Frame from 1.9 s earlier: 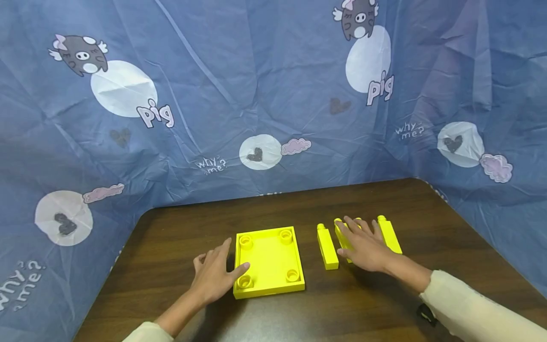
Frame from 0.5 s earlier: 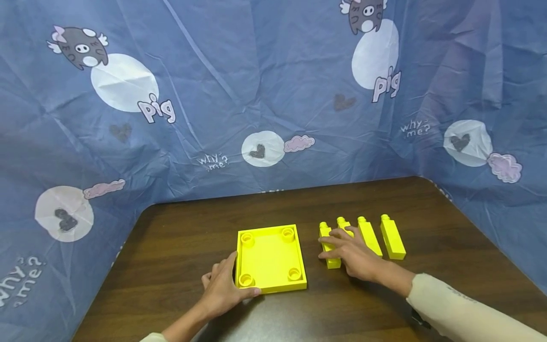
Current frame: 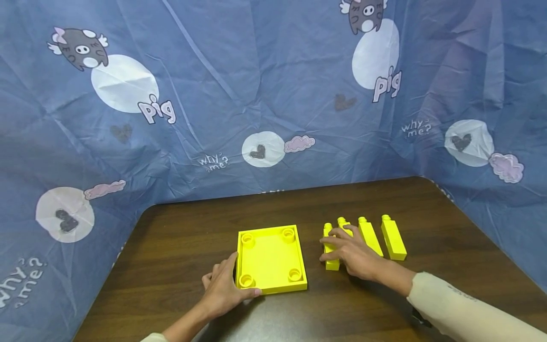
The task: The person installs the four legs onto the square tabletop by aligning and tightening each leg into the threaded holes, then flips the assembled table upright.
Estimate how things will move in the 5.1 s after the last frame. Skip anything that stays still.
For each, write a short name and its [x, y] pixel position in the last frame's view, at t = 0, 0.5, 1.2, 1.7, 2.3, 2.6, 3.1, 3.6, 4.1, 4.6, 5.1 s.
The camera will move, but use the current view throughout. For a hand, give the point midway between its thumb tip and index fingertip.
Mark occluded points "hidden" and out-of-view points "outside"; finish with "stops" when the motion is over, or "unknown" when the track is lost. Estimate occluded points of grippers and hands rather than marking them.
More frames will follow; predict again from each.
yellow square table leg: [331, 247] [329, 248] [328, 240] [325, 229] [322, 225] [318, 220] [301, 217] [280, 216] [268, 215] [254, 216] [245, 221]
right hand: [326, 251] [325, 248] [321, 234] [317, 226] [313, 220] [312, 214] [298, 208] [278, 206] [266, 205] [251, 206] [243, 210]

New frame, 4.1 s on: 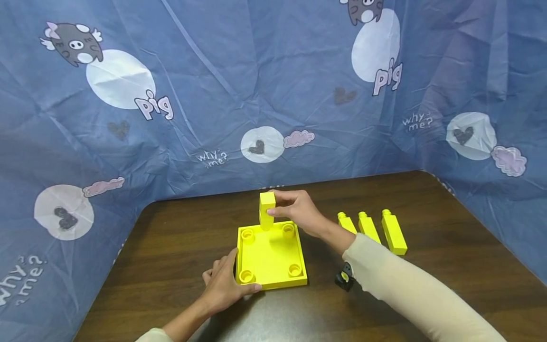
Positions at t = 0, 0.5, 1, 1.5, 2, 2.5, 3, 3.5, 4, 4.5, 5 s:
yellow square table leg: [267, 211] [253, 212] [244, 218] [244, 222] stops
right hand: [265, 201] [250, 202] [242, 206] [240, 210] stops

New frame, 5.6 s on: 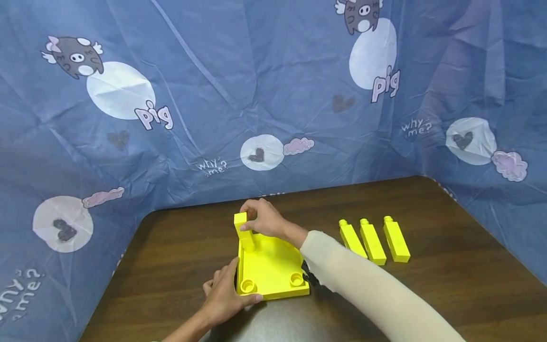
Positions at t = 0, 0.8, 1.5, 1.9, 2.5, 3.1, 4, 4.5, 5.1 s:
right hand: [240, 219] [237, 218] [239, 215] [256, 224] [296, 229] [319, 239] [348, 242] [352, 248] [346, 250]

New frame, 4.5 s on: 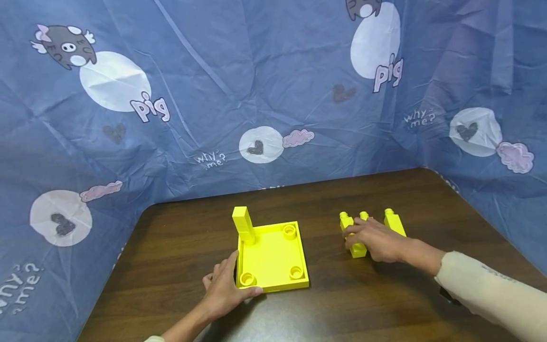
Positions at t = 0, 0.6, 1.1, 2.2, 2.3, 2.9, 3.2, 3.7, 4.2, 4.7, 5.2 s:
yellow square table leg: [353, 236] [352, 237] [342, 243] [322, 227] [320, 225] [301, 210] [292, 208] [287, 210] [286, 212] stops
right hand: [352, 242] [346, 244] [331, 242] [316, 215] [314, 213] [299, 199] [292, 197] [286, 197] [284, 200] [284, 205] [279, 203]

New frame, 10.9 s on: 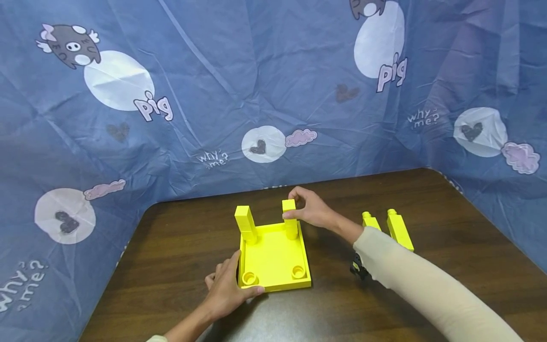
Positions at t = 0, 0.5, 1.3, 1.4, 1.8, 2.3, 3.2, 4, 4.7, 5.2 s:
right hand: [283, 208] [281, 206] [282, 201] [283, 202] [283, 205] [284, 204] [313, 207] [348, 231] [374, 238] [374, 244]

